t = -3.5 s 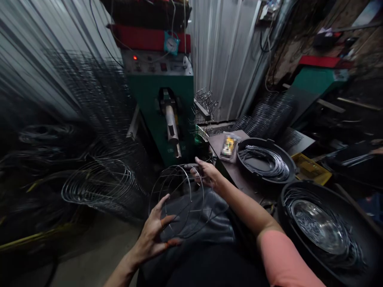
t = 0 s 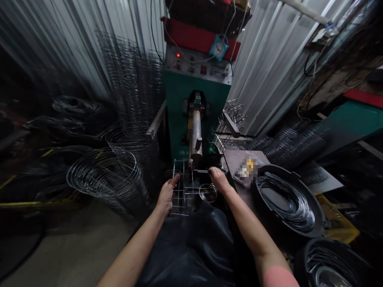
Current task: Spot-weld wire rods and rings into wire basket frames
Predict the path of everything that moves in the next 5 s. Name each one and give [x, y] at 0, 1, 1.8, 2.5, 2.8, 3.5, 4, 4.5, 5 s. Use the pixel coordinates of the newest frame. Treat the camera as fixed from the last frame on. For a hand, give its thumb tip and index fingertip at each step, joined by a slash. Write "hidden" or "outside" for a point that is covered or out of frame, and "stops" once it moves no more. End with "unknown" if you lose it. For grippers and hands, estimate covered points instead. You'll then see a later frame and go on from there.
round wire basket frame with handle: [184, 188] [181, 188] [182, 186] [184, 184] [185, 185] [185, 183] [185, 185] [182, 183] [172, 207]
left hand: [178, 176]/[177, 182] [174, 184]/[173, 185] [175, 184]/[173, 185] [179, 179]/[176, 181] [179, 178]/[178, 182] [181, 170]/[180, 173] [181, 170]/[181, 172] [175, 176]/[175, 177] [148, 198]/[157, 200]
right hand: [210, 172]/[207, 173] [223, 181]/[224, 183] [213, 182]/[212, 181] [199, 176]/[201, 177] [200, 175]/[202, 177] [200, 168]/[202, 171] [200, 168]/[203, 171] [214, 175]/[215, 173] [225, 190]/[221, 189]

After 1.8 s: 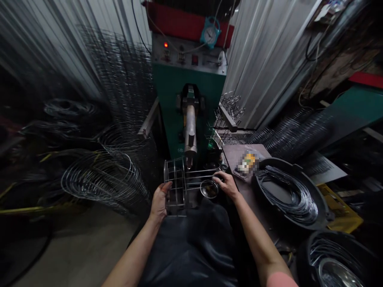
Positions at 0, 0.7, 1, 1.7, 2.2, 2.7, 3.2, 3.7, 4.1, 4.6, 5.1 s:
round wire basket frame with handle: [178, 186] [181, 184] [182, 184] [182, 182] [182, 184] [179, 182] [168, 209] [174, 269] outside [182, 282] [187, 253]
left hand: [171, 183]/[170, 184] [175, 178]/[172, 180] [175, 177]/[174, 181] [177, 169]/[177, 171] [177, 169]/[177, 171] [171, 176]/[171, 176] [143, 199]/[153, 201] [169, 214]/[178, 196] [163, 220]/[178, 196] [161, 188]/[163, 167] [178, 191]/[176, 187]
right hand: [211, 180]/[210, 178] [196, 175]/[199, 175] [196, 173]/[199, 175] [197, 166]/[200, 168] [197, 165]/[200, 168] [212, 172]/[213, 169] [222, 188]/[218, 188] [189, 212]/[190, 203] [271, 184]/[247, 183] [220, 175]/[213, 162] [201, 184]/[200, 186]

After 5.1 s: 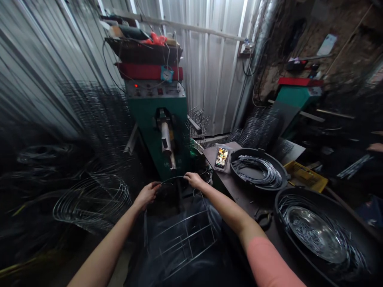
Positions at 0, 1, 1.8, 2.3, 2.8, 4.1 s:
round wire basket frame with handle: [181, 234] [185, 243] [184, 220] [182, 221] [180, 220] [173, 218]
left hand: [164, 186]/[163, 185] [163, 184]/[164, 183] [163, 172]/[167, 172] [164, 172]/[167, 172] stops
right hand: [184, 178]/[183, 181] [183, 178]/[182, 179] [183, 169]/[181, 169] [184, 169]/[181, 169] [183, 169]/[183, 171] [183, 168]/[183, 172]

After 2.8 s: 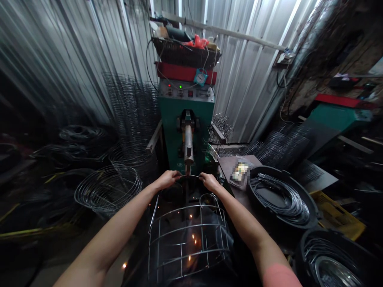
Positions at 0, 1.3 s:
round wire basket frame with handle: [189, 235] [181, 231]

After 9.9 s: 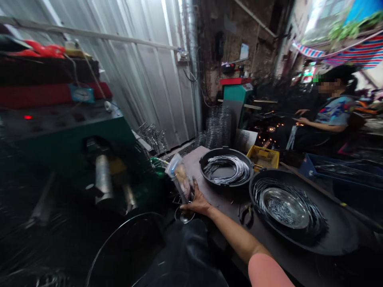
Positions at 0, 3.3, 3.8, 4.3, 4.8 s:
smartphone in clear plastic bag: [181, 180] [188, 165] stops
right hand: [180, 209]/[193, 177] [258, 187]/[260, 190] unknown

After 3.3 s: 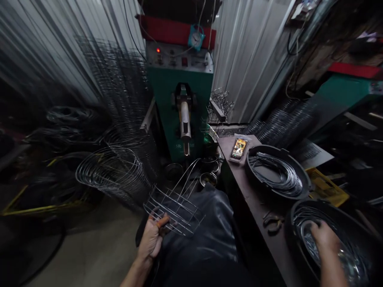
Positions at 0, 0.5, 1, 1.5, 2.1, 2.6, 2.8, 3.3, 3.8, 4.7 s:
round wire basket frame with handle: [175, 209] [175, 211] [170, 205] [167, 201] [169, 189] [171, 186] [173, 186] [174, 184] [173, 179] [173, 181]
short metal wire piece: hidden hidden hidden [199, 172] [190, 163] [189, 160] [190, 161] [190, 160] [189, 155] [192, 153]
left hand: [169, 218]/[160, 206] [170, 221]/[162, 218] [169, 218]/[159, 210] [168, 209]/[158, 204] [167, 196]/[159, 191] [169, 191]/[161, 187] [170, 190]/[164, 188] [169, 188]/[163, 186] [169, 180]/[162, 179] [168, 180]/[161, 178]

